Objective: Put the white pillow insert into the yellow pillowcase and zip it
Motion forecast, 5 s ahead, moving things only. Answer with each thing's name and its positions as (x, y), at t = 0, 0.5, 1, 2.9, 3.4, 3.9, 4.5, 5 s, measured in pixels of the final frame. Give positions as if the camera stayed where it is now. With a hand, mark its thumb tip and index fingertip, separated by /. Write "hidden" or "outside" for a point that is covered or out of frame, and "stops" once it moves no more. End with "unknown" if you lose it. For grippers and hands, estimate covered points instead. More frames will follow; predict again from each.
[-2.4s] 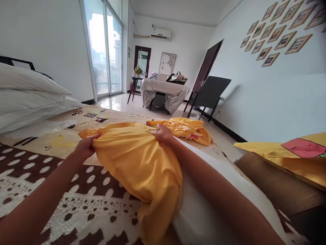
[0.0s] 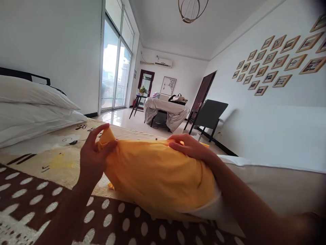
yellow pillowcase: (155, 176) (163, 170) (169, 164) (137, 164) (149, 165) (154, 163) (153, 167) (153, 169)
white pillow insert: (250, 194) (253, 186) (259, 193) (203, 158) (222, 162) (235, 167) (231, 171) (232, 171)
left hand: (119, 141)/(107, 125) (128, 149)/(114, 125) (122, 141)/(121, 142) unknown
right hand: (168, 142)/(167, 146) (213, 123)/(210, 134) (218, 131)/(222, 143) (136, 147)/(136, 152) (158, 133)/(155, 136) (140, 164)/(145, 175) (154, 133)/(155, 141) (155, 133)/(152, 135)

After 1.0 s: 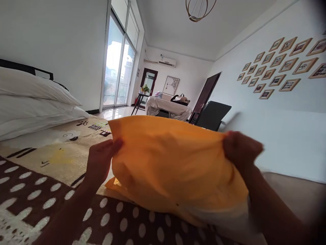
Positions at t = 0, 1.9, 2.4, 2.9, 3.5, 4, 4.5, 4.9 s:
yellow pillowcase: (171, 167) (137, 165) (150, 167) (155, 165) (154, 170) (154, 171) (152, 173) (159, 167)
white pillow insert: (270, 204) (210, 163) (230, 168) (245, 175) (239, 178) stops
right hand: (224, 134)/(227, 147) (137, 147)/(136, 152) (160, 134)/(157, 136) (141, 166)/(145, 177) (156, 133)/(157, 142) (158, 133)/(153, 135) (161, 135)/(158, 136) (140, 154)/(138, 155)

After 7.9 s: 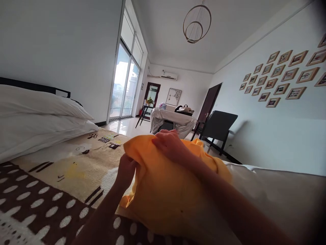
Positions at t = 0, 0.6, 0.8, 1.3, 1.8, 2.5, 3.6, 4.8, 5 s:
yellow pillowcase: (168, 187) (172, 193) (173, 193) (172, 194) (179, 198) (181, 200) (175, 193) (159, 177) (160, 173)
white pillow insert: (257, 201) (267, 204) (268, 203) (269, 199) (275, 208) (276, 209) (273, 204) (236, 198) (236, 202)
left hand: (144, 159)/(141, 160) (128, 173)/(133, 162) (140, 166)/(136, 174) (145, 159)/(147, 167) (148, 161)/(152, 168) (151, 170)/(151, 173) (135, 161)/(129, 159) (129, 145)/(127, 146) (137, 149)/(134, 147)
right hand: (154, 140)/(155, 144) (168, 144)/(173, 155) (172, 146)/(177, 156) (182, 148)/(183, 156) (177, 163)/(174, 171) (183, 164)/(178, 163) (179, 166)/(181, 165) (207, 146)/(210, 151) (208, 140)/(215, 149)

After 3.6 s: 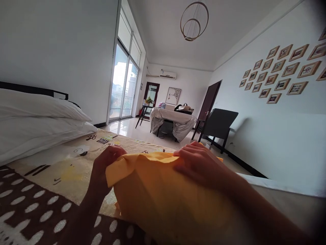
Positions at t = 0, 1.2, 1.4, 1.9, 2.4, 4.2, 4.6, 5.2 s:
yellow pillowcase: (171, 194) (155, 178) (156, 173) (156, 177) (157, 182) (134, 177) (136, 175) (136, 181)
white pillow insert: (275, 204) (236, 198) (236, 202) (250, 195) (241, 204) (197, 191) (198, 189) (203, 191)
left hand: (128, 161)/(122, 159) (123, 144)/(122, 146) (130, 149)/(130, 147) (132, 150)/(131, 146) (136, 160)/(130, 152) (103, 146)/(104, 149) unknown
right hand: (175, 165)/(178, 164) (206, 143)/(208, 149) (207, 138)/(215, 146) (195, 192)/(182, 180) (207, 149)/(204, 144) (185, 147)/(180, 144) (199, 143)/(196, 140) (172, 163)/(168, 164)

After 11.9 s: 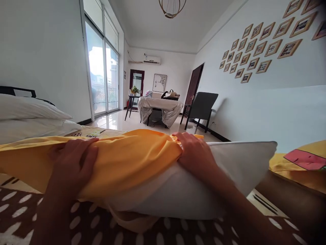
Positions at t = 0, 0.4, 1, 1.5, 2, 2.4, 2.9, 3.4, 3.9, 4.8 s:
yellow pillowcase: (110, 163) (111, 159) (106, 155) (109, 162) (111, 160) (110, 160) (110, 167) (111, 168) (108, 167) (116, 166)
white pillow insert: (191, 185) (189, 182) (207, 173) (210, 170) (209, 169) (207, 167) (205, 165) (205, 164) (201, 164) (191, 177)
left hand: (94, 148)/(98, 141) (97, 144)/(99, 136) (146, 174)/(155, 161) (163, 196)/(169, 179) (159, 177)/(165, 170) (159, 177)/(161, 189) (160, 188)/(164, 197) (167, 186)/(170, 197) (158, 185)/(163, 198) (127, 142)/(114, 144)
right hand: (178, 148)/(172, 138) (180, 139)/(176, 143) (173, 166)/(164, 159) (167, 147)/(165, 143) (179, 160)/(174, 155) (169, 148)/(163, 143) (165, 145)/(161, 139) (165, 145)/(162, 145) (162, 142)/(162, 147) (182, 143)/(175, 138)

